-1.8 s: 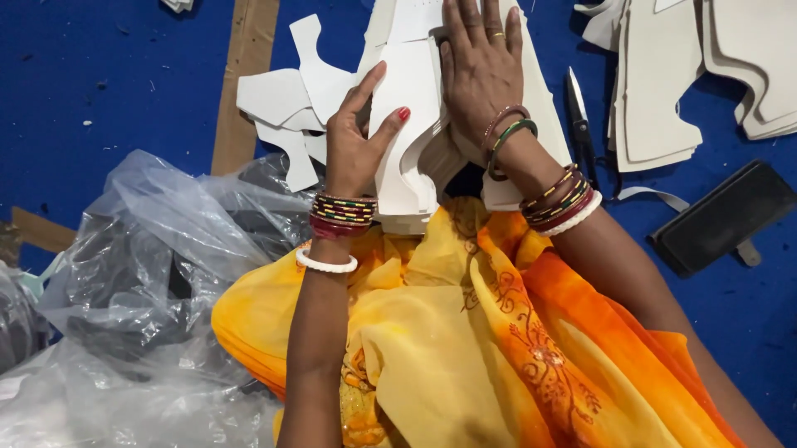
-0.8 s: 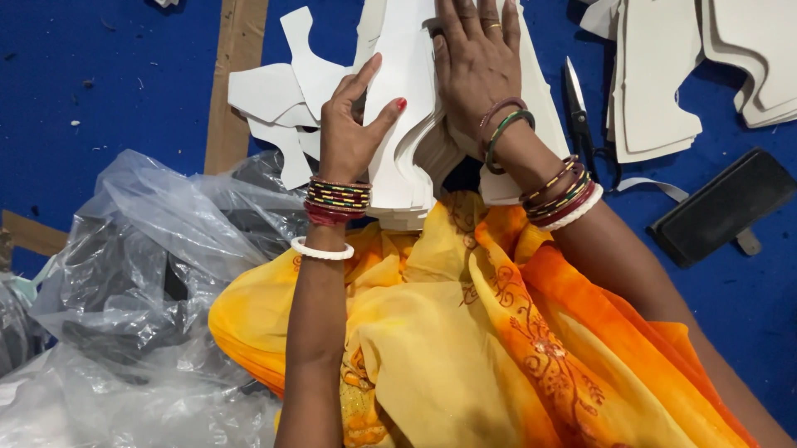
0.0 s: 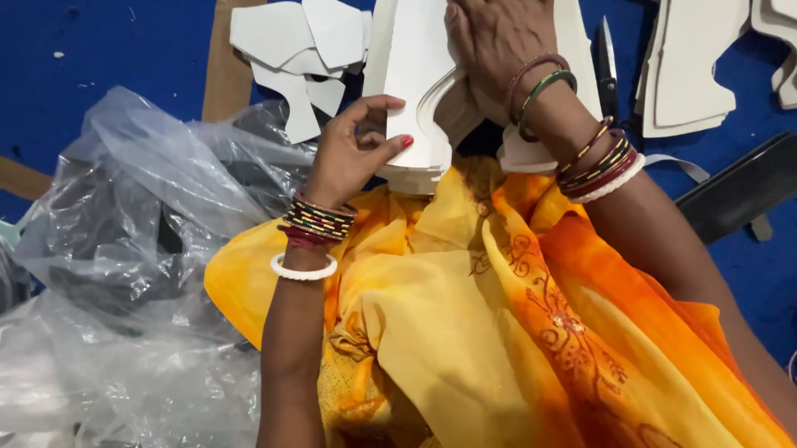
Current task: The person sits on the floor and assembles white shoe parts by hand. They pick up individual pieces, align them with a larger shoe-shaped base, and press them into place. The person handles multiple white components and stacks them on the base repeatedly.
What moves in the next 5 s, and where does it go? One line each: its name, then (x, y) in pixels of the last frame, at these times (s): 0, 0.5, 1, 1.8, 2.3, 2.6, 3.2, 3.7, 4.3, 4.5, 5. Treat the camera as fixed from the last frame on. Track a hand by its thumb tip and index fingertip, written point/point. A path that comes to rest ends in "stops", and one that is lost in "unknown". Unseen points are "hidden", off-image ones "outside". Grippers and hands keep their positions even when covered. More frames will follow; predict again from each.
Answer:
white curved side panel: (417, 72) (414, 73) (418, 70) (402, 55) (402, 55) (402, 55) (402, 55) (402, 55) hidden hidden hidden
cream shoe upper with toe patch: (697, 44) (697, 44) (697, 44) (697, 44) (697, 44) (697, 44) outside (432, 80) (426, 3) (416, 19) (416, 19)
left hand: (407, 141)/(403, 107) (406, 143)/(395, 119) (417, 150)/(397, 122) (479, 154)/(422, 67) (482, 179)/(467, 104) (437, 163)/(438, 100) (456, 162)/(455, 95) (402, 143)/(406, 71) (397, 47)/outside (398, 45)/outside outside
right hand: (461, 14)/(457, 3) (468, 19)/(464, 16) (465, 11)/outside (392, 36)/outside outside (642, 30)/outside (716, 35)/(712, 19) (589, 57)/outside (542, 23)/outside outside outside

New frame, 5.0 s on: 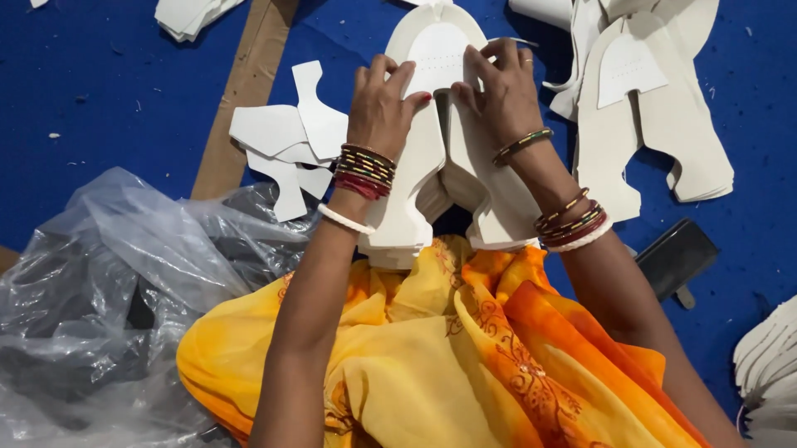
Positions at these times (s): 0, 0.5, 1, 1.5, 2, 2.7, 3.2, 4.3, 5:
white curved side panel: (319, 115) (319, 115) (319, 115) (304, 130) (282, 116) (278, 100) (307, 146) (372, 60) (487, 137)
white curved side panel: hidden hidden hidden hidden hidden hidden hidden (315, 116) (307, 139)
left hand: (427, 97)/(410, 64) (422, 131)/(404, 76) (342, 147)/(299, 124) (296, 136)/(289, 135) (268, 127)/(268, 115) (267, 113)/(250, 113) (282, 147)/(295, 127) (333, 163)/(342, 144) (430, 158)/(398, 107)
right hand: (460, 88)/(469, 51) (418, 92)/(423, 41) (419, 114)/(432, 66) (415, 136)/(414, 100) (393, 193)/(383, 165) (395, 230)/(381, 206) (382, 244)/(368, 221) (444, 82)/(447, 59) (511, 152)/(517, 123)

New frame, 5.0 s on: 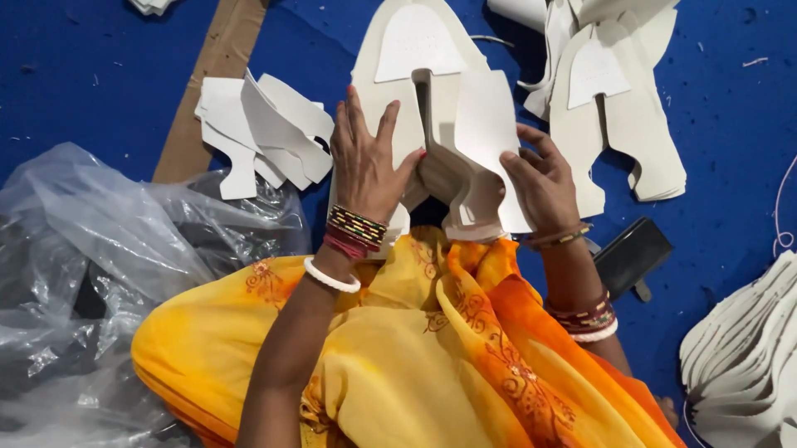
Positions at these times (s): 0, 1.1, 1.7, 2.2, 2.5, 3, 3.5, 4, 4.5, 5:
white curved side panel: (488, 137) (470, 135) (468, 134) (479, 133) (476, 133) (444, 183) stops
white curved side panel: (286, 122) (286, 122) (286, 122) (286, 122) (286, 122) (286, 122) (286, 122) (286, 122) (278, 94) (208, 131)
left hand: (422, 154)/(394, 97) (409, 103)/(434, 73) (423, 104)/(436, 74) (444, 119)/(436, 70) (446, 117)/(439, 70) (446, 117)/(439, 68) (498, 124)/(473, 61) (455, 84)/(477, 56) (315, 118)/(259, 100) (184, 121)/(176, 95)
right hand: (506, 155)/(512, 127) (486, 134)/(490, 121) (485, 134)/(490, 120) (494, 202)/(490, 182) (490, 203)/(489, 185) (481, 204)/(510, 165) (427, 177)/(448, 117) (453, 157)/(476, 107) (414, 164)/(443, 104) (417, 163)/(443, 104)

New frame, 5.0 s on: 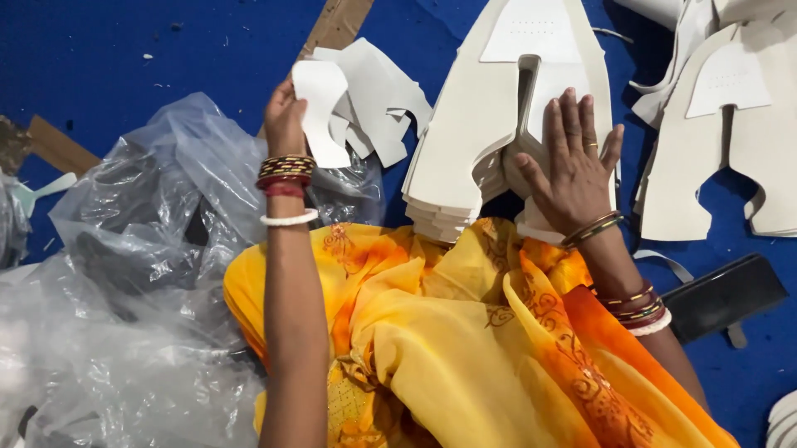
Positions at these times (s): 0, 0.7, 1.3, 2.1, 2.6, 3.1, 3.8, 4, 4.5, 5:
white curved side panel: (323, 109) (466, 143) (488, 152) (489, 152) (491, 151) (490, 149) (494, 149) (493, 141) (488, 147) (490, 148)
left hand: (306, 98)/(303, 75) (465, 151)/(444, 89) (483, 156)/(484, 106) (486, 156)/(488, 104) (486, 153)/(484, 106) (489, 153)/(484, 105) (492, 173)/(481, 105) (468, 206)/(456, 145) (464, 204)/(470, 190) (468, 199)/(473, 181)
right hand: (519, 157)/(557, 99) (562, 130)/(577, 81) (551, 120)/(560, 74) (551, 125)/(561, 80) (551, 125)/(560, 79) (550, 126)/(560, 80) (530, 132)/(523, 88) (531, 129)/(524, 84) (528, 131)/(524, 90) (528, 133)/(523, 92)

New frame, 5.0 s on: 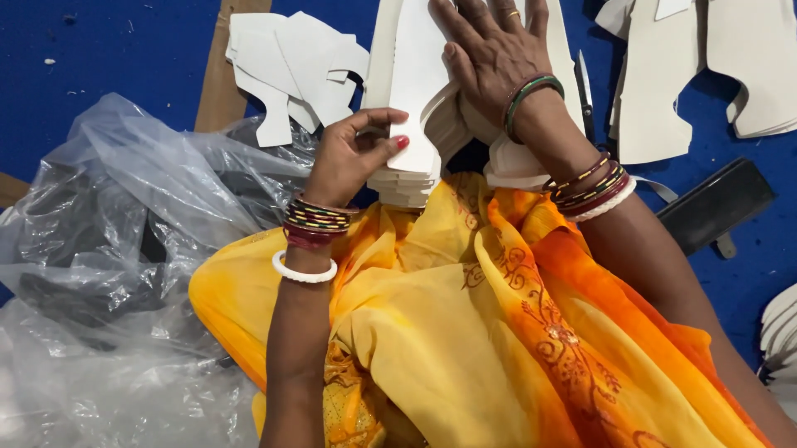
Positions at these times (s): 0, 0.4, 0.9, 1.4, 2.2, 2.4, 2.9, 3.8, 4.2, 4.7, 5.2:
cream shoe upper with toe patch: (685, 44) (685, 44) (685, 44) (685, 44) (685, 44) (685, 44) (685, 44) (685, 44) (685, 44) (769, 56) hidden
left hand: (403, 140)/(406, 118) (405, 146)/(406, 123) (399, 137)/(399, 131) (400, 139)/(394, 125) (402, 139)/(396, 130) (408, 141)/(404, 106) (477, 175)/(410, 90) (446, 103)/(422, 38) (461, 191)/(446, 115) (431, 165)/(434, 100) (509, 158)/(520, 50)
right hand: (453, 46)/outside (453, 46)/outside (452, 47)/outside (451, 47)/outside (451, 45)/outside (449, 47)/outside (444, 55)/(433, 1) (446, 73)/(436, 13) (557, 6)/outside (686, 82)/(684, 81) (503, 234)/(496, 180)

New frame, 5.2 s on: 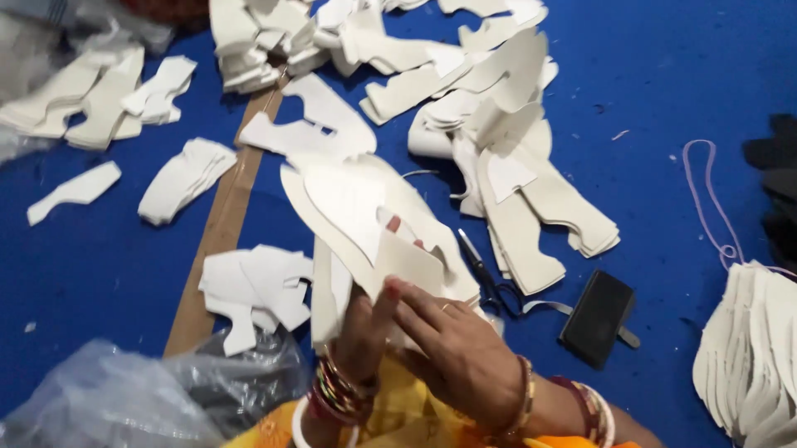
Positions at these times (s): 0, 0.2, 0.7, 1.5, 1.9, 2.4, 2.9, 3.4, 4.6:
cream shoe upper with toe patch: (367, 224) (376, 238) (357, 226) (350, 219) stops
white curved side panel: (276, 284) (276, 284) (276, 284) (276, 284) (263, 256) (224, 256) (422, 208) (413, 235) (412, 238)
left hand: (392, 276)/(391, 223) (352, 283)/(382, 247) (333, 230)/(327, 209) (380, 274)/(310, 213) (290, 271)/(245, 276) (252, 264)/(244, 250) (409, 293)/(399, 282) (377, 225)/(380, 191) (368, 217)/(382, 194)
right hand: (412, 331)/(394, 294) (471, 228)/(480, 170) (431, 208)/(427, 209) (415, 263)/(436, 184) (419, 254)/(455, 185) (400, 260)/(402, 217) (450, 232)/(446, 207) (432, 238)/(433, 229) (422, 237)/(429, 228)

